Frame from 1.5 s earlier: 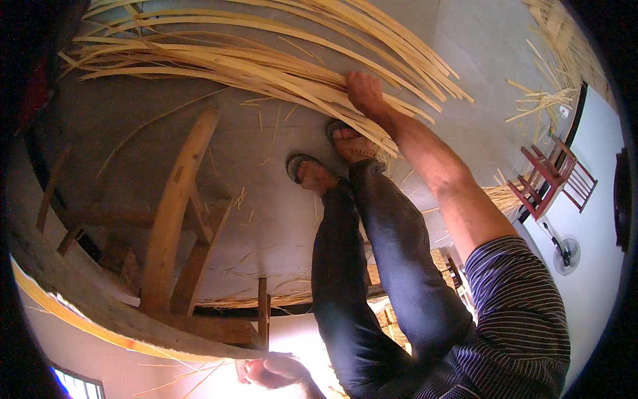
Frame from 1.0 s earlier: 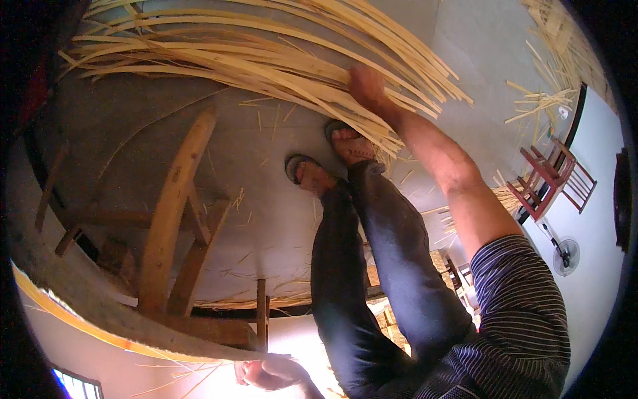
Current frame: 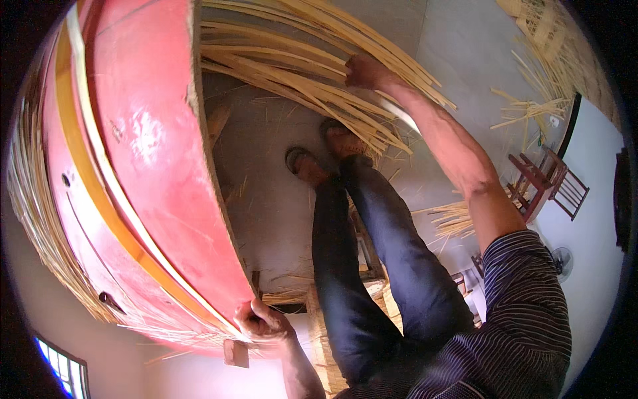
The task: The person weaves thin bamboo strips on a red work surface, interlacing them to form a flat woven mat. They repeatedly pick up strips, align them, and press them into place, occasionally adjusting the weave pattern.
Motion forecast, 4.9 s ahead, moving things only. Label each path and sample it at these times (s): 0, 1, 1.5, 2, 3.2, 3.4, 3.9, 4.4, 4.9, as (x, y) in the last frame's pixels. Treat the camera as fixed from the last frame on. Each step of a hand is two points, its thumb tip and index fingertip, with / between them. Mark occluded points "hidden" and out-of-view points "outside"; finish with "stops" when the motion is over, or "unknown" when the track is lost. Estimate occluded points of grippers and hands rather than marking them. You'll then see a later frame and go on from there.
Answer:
bunch of wide bamboo strips: (289, 60) (345, 131) (428, 206) (462, 177) (25, 172) (70, 202) (108, 164) (121, 154) (126, 160)
left hand: (251, 301)/(253, 306) (369, 191)/(374, 174) (397, 172)/(402, 160) (520, 214)/(514, 197) unknown
right hand: (349, 79)/(350, 76) (442, 232)/(438, 230) (518, 316)/(517, 312) (508, 311)/(506, 306) (488, 178)/(484, 159) (294, 261)/(301, 240) (177, 180)/(200, 170) (212, 29)/(210, 12) (407, 135)/(397, 120)

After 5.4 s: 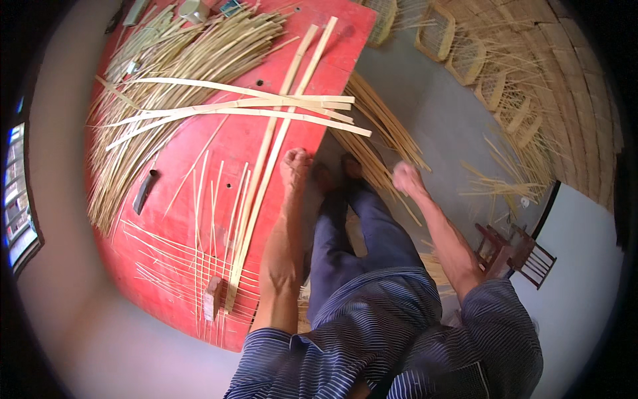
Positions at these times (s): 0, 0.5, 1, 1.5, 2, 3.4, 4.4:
bunch of wide bamboo strips: (234, 104) (234, 104) (234, 104) (227, 113) (223, 103) (221, 106) (178, 125)
wide flat bamboo strip: hidden hidden hidden hidden hidden (200, 101) (207, 171)
left hand: (303, 152)/(305, 151) (304, 151)/(305, 147) (303, 152)/(304, 152) (299, 145)/(303, 145) (293, 176)/(300, 174) (194, 98)/(200, 92) (147, 246)/(152, 245)
right hand: (396, 171)/(396, 175) (411, 221)/(412, 222) (406, 226)/(404, 230) (340, 95)/(340, 96) (272, 89)/(271, 90) (304, 101)/(304, 103) (362, 38)/(369, 41)

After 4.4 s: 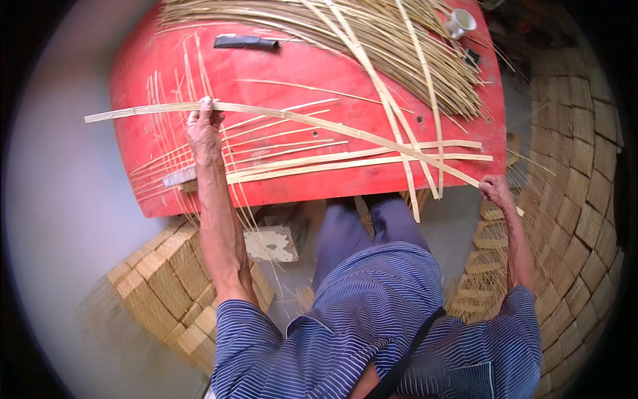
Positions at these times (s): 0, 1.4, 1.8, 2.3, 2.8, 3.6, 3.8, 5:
wide flat bamboo strip: (334, 127) (275, 188) (303, 188) (299, 192) (295, 197) (281, 197) (274, 199) (261, 192)
left hand: (206, 99)/(209, 102) (275, 186)/(285, 182) (259, 215)/(255, 214) (252, 214)/(255, 213) (243, 214)/(244, 215) (230, 214)/(230, 214) (222, 215)/(224, 214) (200, 210)/(202, 209)
right hand: (483, 185)/(482, 190) (258, 188)/(258, 177) (290, 192)/(298, 194) (283, 197)/(290, 199) (277, 202)/(279, 206) (275, 199)/(279, 202) (267, 200)/(270, 202) (263, 193)/(267, 192)

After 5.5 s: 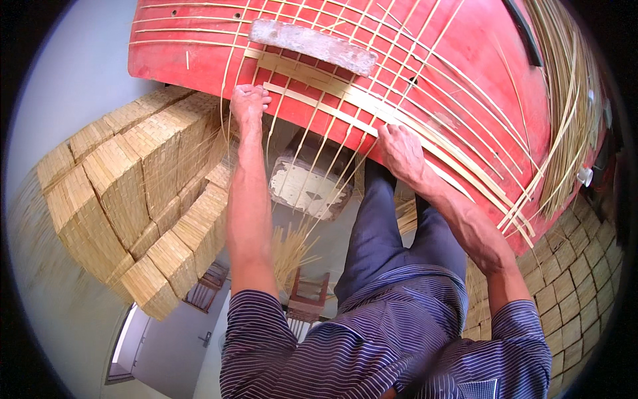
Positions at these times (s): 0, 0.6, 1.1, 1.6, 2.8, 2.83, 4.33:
wide flat bamboo strip: (384, 137) (375, 128) (376, 129) (381, 129) (371, 120) (373, 120) (377, 128)
left hand: (263, 85)/(261, 86) (299, 103)/(301, 101) (304, 97)/(303, 92) (313, 94)/(310, 87) (278, 82)/(270, 76) (279, 83)/(271, 76) (306, 97)/(315, 79)
right hand: (381, 138)/(386, 137) (314, 72)/(319, 69) (317, 75)/(324, 69) (325, 77)/(326, 70) (377, 120)/(372, 109) (378, 119)/(372, 109) (407, 118)/(408, 111)

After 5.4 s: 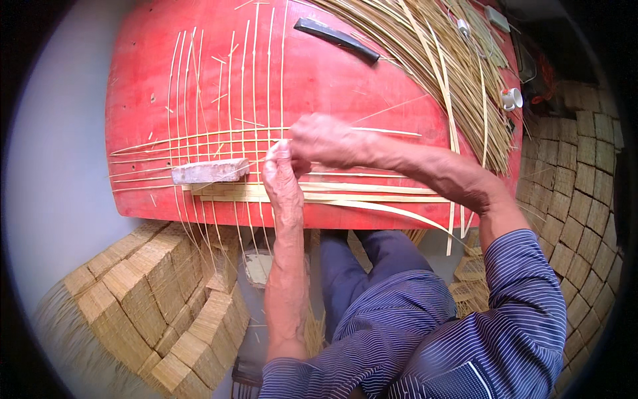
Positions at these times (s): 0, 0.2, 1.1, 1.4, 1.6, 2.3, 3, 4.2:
thin bamboo strip: (314, 138) (280, 168) (234, 250) (241, 238) (244, 235) (246, 225) (247, 219) (251, 217)
left hand: (283, 146)/(293, 146) (237, 189)/(247, 185) (234, 248)/(236, 244) (232, 226)/(238, 223) (233, 223)/(239, 221) (233, 224)/(235, 212) (231, 219)/(231, 201) (231, 217)/(232, 201)
right hand: (306, 153)/(301, 145) (295, 166)/(295, 159) (240, 212)/(245, 205) (234, 197)/(233, 192) (234, 195)/(232, 189) (232, 188)/(231, 185) (233, 186)/(233, 185) (238, 185)/(242, 181)

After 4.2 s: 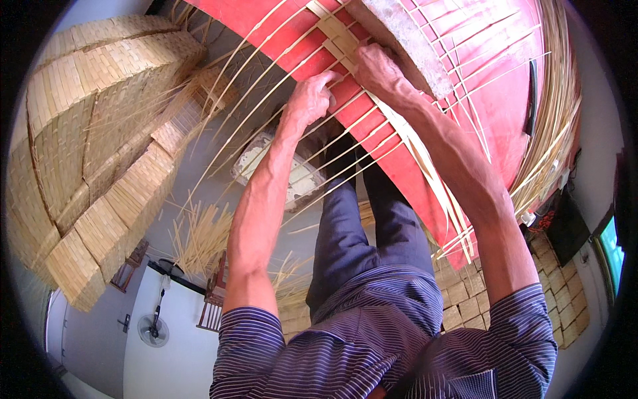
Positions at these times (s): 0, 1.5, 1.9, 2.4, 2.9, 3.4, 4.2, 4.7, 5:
wide flat bamboo strip: (399, 128) (399, 128) (399, 128) (399, 128) (395, 129) (401, 135) (400, 137) (402, 146) (400, 145)
thin bamboo strip: (334, 113) (337, 110) (341, 108) (345, 106) (350, 102) (365, 111) stops
left hand: (325, 96)/(338, 78) (333, 92)/(344, 78) (333, 91)/(344, 78) (335, 92)/(346, 77) (342, 88)/(339, 73) (345, 83)/(342, 74) (379, 124)/(377, 115) (395, 126)/(387, 120) (390, 122)/(385, 115)
right hand: (363, 73)/(370, 73) (364, 66)/(364, 59) (369, 64)/(369, 58) (373, 64)/(372, 58) (374, 86)/(375, 69) (366, 79)/(359, 61) (425, 185)/(429, 178) (428, 191)/(430, 186) (432, 193)/(433, 191)

